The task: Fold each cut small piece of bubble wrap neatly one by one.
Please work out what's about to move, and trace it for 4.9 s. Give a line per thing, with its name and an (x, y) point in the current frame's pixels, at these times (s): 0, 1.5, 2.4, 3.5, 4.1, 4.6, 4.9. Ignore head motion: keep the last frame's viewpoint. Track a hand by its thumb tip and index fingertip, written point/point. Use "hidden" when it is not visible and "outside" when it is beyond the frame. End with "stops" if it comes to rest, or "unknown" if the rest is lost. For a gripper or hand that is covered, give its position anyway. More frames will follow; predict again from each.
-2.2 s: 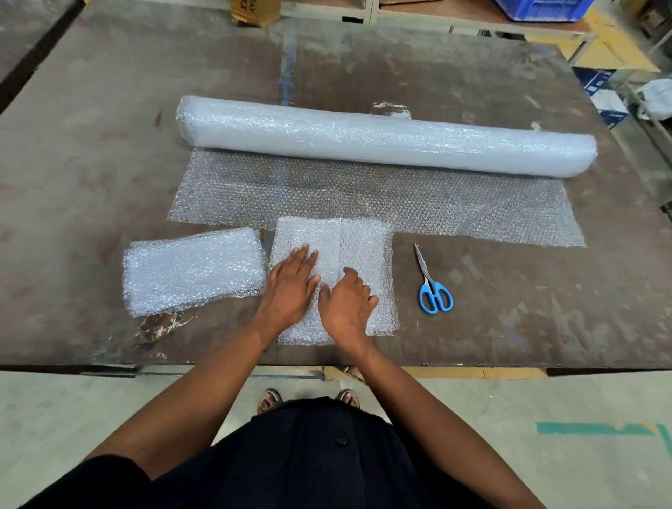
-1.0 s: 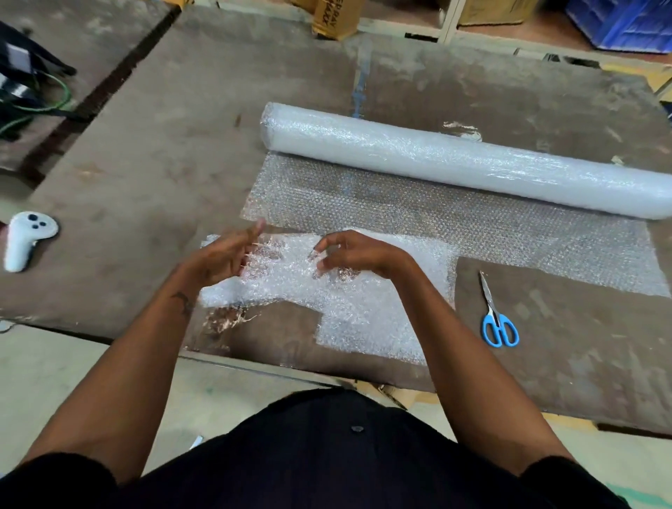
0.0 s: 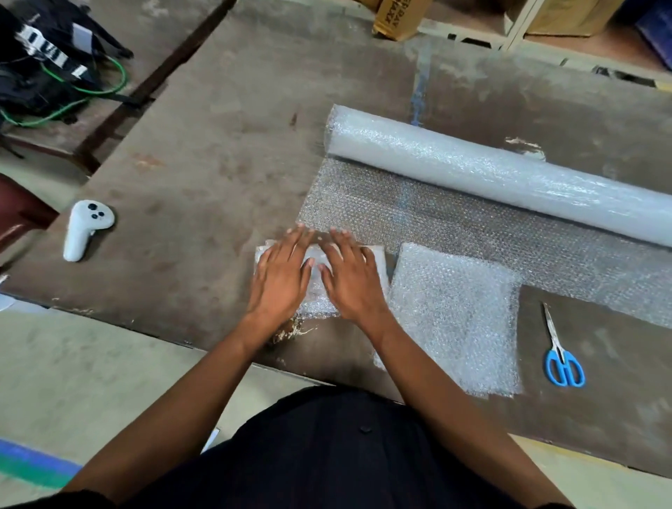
small bubble wrap piece: (318, 279) (303, 276) stops
small bubble wrap piece: (452, 318) (445, 314) (451, 318) (450, 316) (443, 314) (465, 319) (475, 319)
left hand: (308, 260)/(306, 230) (479, 357)/(482, 328) (508, 312)/(496, 302) (461, 292)/(464, 295) (416, 267)/(414, 280) (476, 280)/(495, 284) (478, 284)/(488, 278)
right hand: (326, 263)/(329, 238) (505, 324)/(510, 332) (509, 312)/(504, 308) (498, 305)/(505, 310) (522, 316)/(520, 309) (494, 290)/(491, 280) (504, 303)/(498, 295)

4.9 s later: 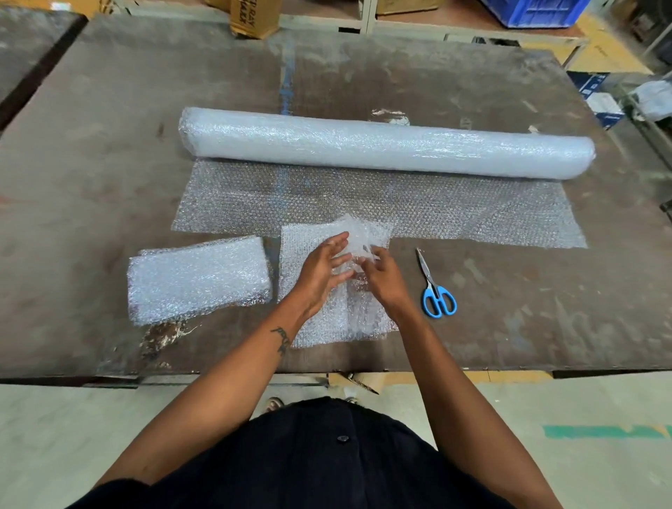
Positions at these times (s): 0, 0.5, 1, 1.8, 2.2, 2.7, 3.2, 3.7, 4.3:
small bubble wrap piece: (352, 278) (354, 276) (312, 281) (306, 280) (310, 274) (297, 271) (264, 282) (192, 268) (188, 276)
left hand: (334, 244)/(346, 237) (335, 271)/(336, 265) (301, 242)/(300, 257) (324, 288)/(317, 261) (283, 267)/(274, 256) (238, 238)/(281, 248) (166, 243)/(233, 252) (153, 256)/(149, 250) (135, 273)/(96, 264)
right hand: (365, 256)/(364, 251) (367, 240)/(372, 239) (303, 262)/(314, 254) (323, 264)/(331, 267) (321, 260)/(319, 262) (320, 239)/(306, 241) (261, 243)/(266, 242) (222, 275)/(237, 269) (236, 239)/(263, 224)

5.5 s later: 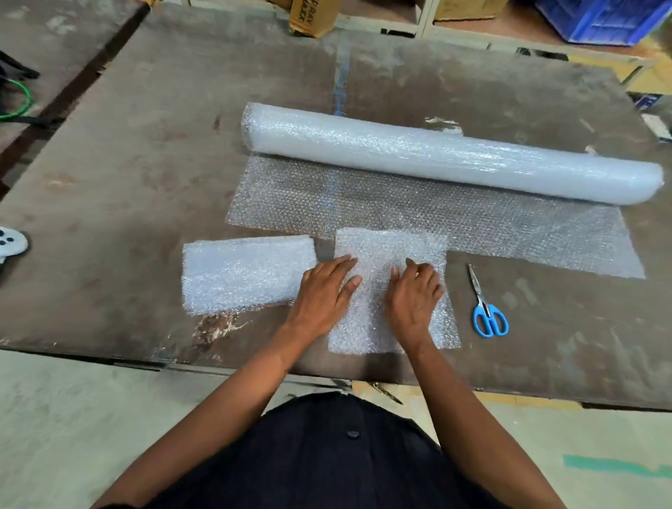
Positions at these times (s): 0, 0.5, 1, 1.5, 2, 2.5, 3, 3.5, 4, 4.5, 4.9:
small bubble wrap piece: (388, 290) (387, 290) (390, 289) (394, 288) (367, 283) (360, 283) (358, 284) (356, 286) (356, 279) (347, 282) (337, 271)
left hand: (357, 276)/(354, 257) (415, 321)/(421, 296) (429, 285)/(426, 274) (405, 269)/(405, 280) (364, 250)/(363, 256) (342, 244)/(340, 250) (362, 270)/(364, 246) (364, 289)/(366, 259) (360, 277)/(343, 246) (323, 250)/(326, 245) (286, 239)/(318, 258)
right hand: (399, 273)/(412, 268) (435, 287)/(441, 292) (439, 290)/(442, 288) (408, 287)/(420, 277) (393, 319)/(398, 297) (360, 315)/(354, 282) (340, 327)/(355, 317) (374, 287)/(386, 288) (359, 281)/(362, 276) (361, 270)/(347, 260) (360, 268)/(342, 263)

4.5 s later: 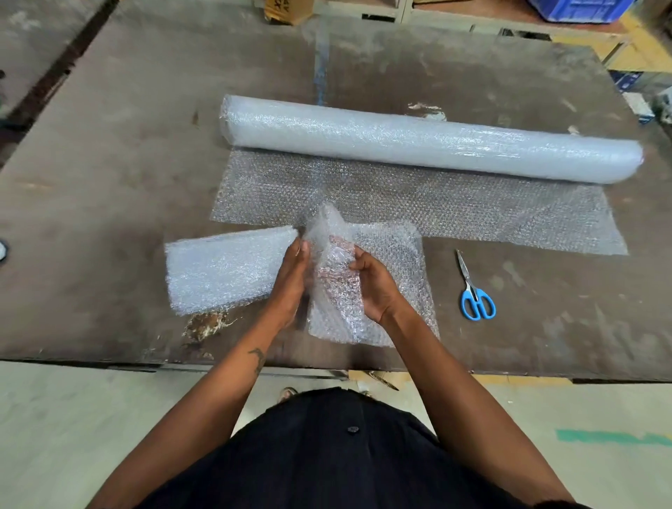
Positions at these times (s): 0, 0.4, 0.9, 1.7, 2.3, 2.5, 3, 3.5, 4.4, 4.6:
small bubble wrap piece: (334, 273) (324, 262) (306, 266) (238, 265) (225, 267) (231, 267) stops
small bubble wrap piece: (397, 268) (397, 268) (397, 268) (397, 268) (397, 268) (397, 268) (397, 268) (397, 268) (372, 287) (373, 290)
left hand: (308, 242)/(311, 237) (270, 233)/(305, 250) (248, 233)/(293, 247) (192, 242)/(188, 249) (179, 251)/(136, 235) (220, 250)/(220, 225) (222, 260)/(194, 233) (363, 291)/(362, 262) (407, 255)/(396, 268) (389, 252)/(386, 267)
right hand: (347, 261)/(333, 251) (345, 258)/(328, 254) (333, 252)/(309, 231) (295, 242)/(306, 235) (274, 225)/(283, 202) (227, 259)/(228, 233) (277, 248)/(287, 223) (411, 274)/(422, 275) (389, 281)/(391, 271) (371, 286)/(385, 256)

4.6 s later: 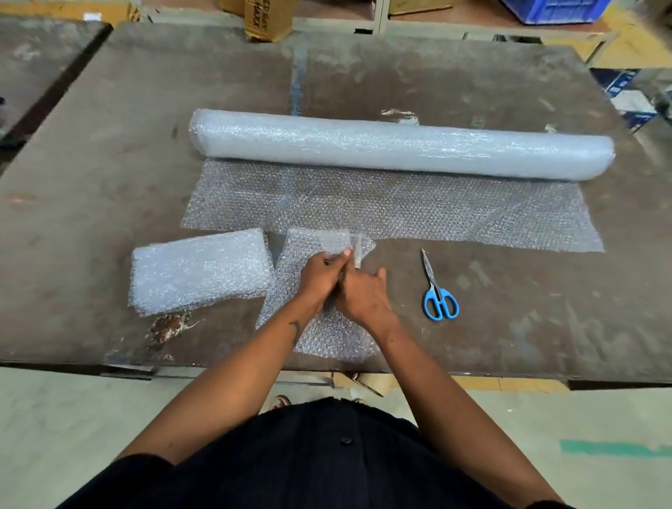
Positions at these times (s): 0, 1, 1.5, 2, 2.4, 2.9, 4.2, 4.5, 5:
small bubble wrap piece: (320, 290) (327, 284) (323, 283) (317, 279) (316, 279) (316, 279) (304, 278) (308, 278) (311, 324)
left hand: (346, 253)/(344, 268) (295, 246)/(303, 250) (305, 245)/(301, 249) (293, 240)/(292, 239) (307, 235)/(294, 243) (312, 282)/(303, 282) (321, 283)/(330, 270) (346, 273)/(353, 275) (345, 292)/(350, 288)
right hand: (330, 287)/(346, 258) (371, 258)/(370, 252) (317, 340)/(329, 293) (314, 337)/(320, 301) (318, 323)/(326, 323) (299, 321)/(321, 318) (329, 300)/(335, 304) (323, 299)/(334, 301) (323, 314)/(330, 307)

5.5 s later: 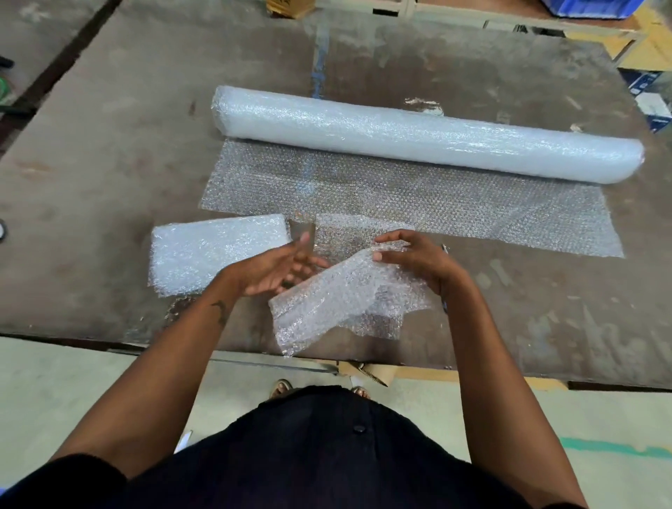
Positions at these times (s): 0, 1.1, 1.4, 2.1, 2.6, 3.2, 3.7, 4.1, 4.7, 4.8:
small bubble wrap piece: (346, 294) (262, 254) (237, 249) (222, 248) (227, 250) (225, 248) (223, 244) (223, 238) (229, 245) (232, 241)
left hand: (305, 232)/(324, 267) (207, 238)/(216, 243) (175, 228)/(193, 238) (183, 238)/(156, 228) (240, 257)/(236, 251) (236, 249)/(223, 245) (215, 229)/(208, 229) (211, 216)/(197, 203) (257, 218)/(246, 212) (255, 208)/(246, 214)
right hand: (375, 257)/(377, 244) (324, 239)/(337, 219) (300, 223)/(316, 218) (273, 246)/(266, 226) (268, 246)/(269, 243) (248, 238)/(254, 237) (263, 223)/(258, 225) (269, 209)/(270, 203) (262, 213)/(261, 210) (265, 202)/(269, 189)

